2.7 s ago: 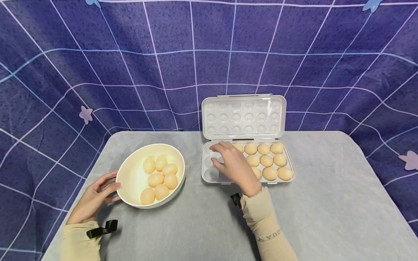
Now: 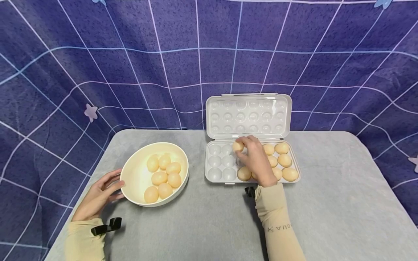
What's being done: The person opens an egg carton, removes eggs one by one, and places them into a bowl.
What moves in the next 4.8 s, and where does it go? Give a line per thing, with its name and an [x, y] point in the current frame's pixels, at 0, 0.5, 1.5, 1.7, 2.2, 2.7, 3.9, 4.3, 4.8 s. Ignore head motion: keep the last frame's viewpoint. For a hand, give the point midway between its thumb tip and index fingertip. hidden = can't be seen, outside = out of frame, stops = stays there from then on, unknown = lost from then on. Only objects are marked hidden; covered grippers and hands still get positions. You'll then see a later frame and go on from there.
light brown egg: [238, 147] [219, 150] [179, 164] [177, 163] [175, 166] stops
right hand: [232, 147] [214, 150] [174, 163] [173, 164] [173, 168] [172, 168] [216, 162] [231, 164] [240, 172]

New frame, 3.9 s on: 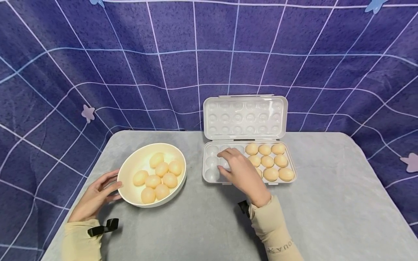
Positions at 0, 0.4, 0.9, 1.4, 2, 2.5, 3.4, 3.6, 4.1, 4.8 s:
light brown egg: [240, 174] [240, 174] [239, 174] [240, 173] [239, 170] [224, 163] [177, 166] [174, 169] stops
right hand: [214, 162] [228, 164] [237, 172] [237, 174] [235, 170] [218, 163] [171, 166] [169, 170] [168, 173] [169, 165]

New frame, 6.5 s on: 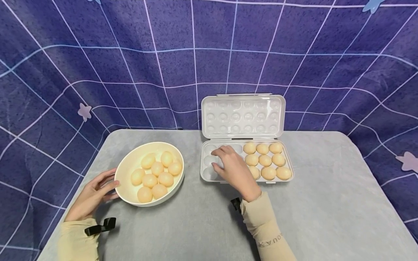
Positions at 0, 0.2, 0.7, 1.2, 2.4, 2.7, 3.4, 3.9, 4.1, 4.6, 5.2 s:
light brown egg: [251, 160] [251, 160] [251, 160] [251, 160] [250, 159] [251, 157] [242, 153] [218, 153] [207, 155] [180, 162] [172, 171]
right hand: [208, 159] [213, 158] [226, 155] [241, 156] [245, 157] [246, 154] [234, 152] [210, 153] [198, 154] [173, 163] [165, 170]

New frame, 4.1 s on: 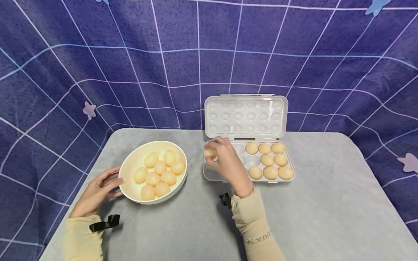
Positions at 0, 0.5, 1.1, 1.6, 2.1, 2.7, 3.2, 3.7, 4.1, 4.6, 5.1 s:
light brown egg: [210, 154] [184, 161] [176, 169] [177, 173] [177, 175] [177, 173] stops
right hand: [202, 153] [177, 162] [169, 169] [169, 169] [170, 171] [169, 168] [187, 157] [210, 152] [219, 150] [231, 147] [240, 146]

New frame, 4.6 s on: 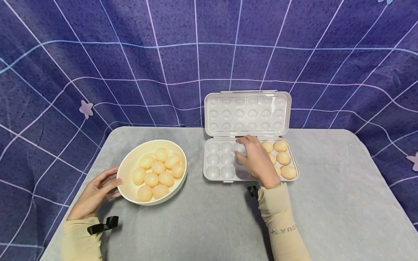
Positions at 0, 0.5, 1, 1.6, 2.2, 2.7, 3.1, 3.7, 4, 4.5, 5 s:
light brown egg: [253, 147] [253, 147] [252, 147] [252, 147] [251, 147] [254, 143] [248, 142] [225, 145] [209, 146] [187, 153] [172, 163]
right hand: [232, 146] [242, 145] [245, 146] [247, 146] [247, 145] [247, 142] [243, 142] [220, 145] [203, 146] [181, 154] [166, 161]

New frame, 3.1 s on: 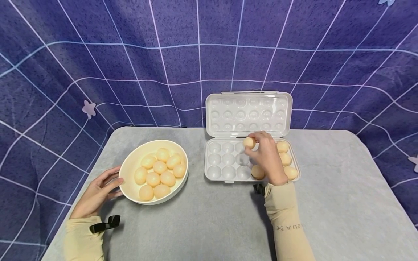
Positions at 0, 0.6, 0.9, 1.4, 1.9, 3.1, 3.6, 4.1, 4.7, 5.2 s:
light brown egg: [250, 143] [226, 145] [210, 146] [188, 153] [174, 163] [168, 166] stops
right hand: [244, 142] [221, 145] [204, 146] [182, 154] [168, 161] [167, 165] [175, 162] [200, 159] [225, 157] [235, 161]

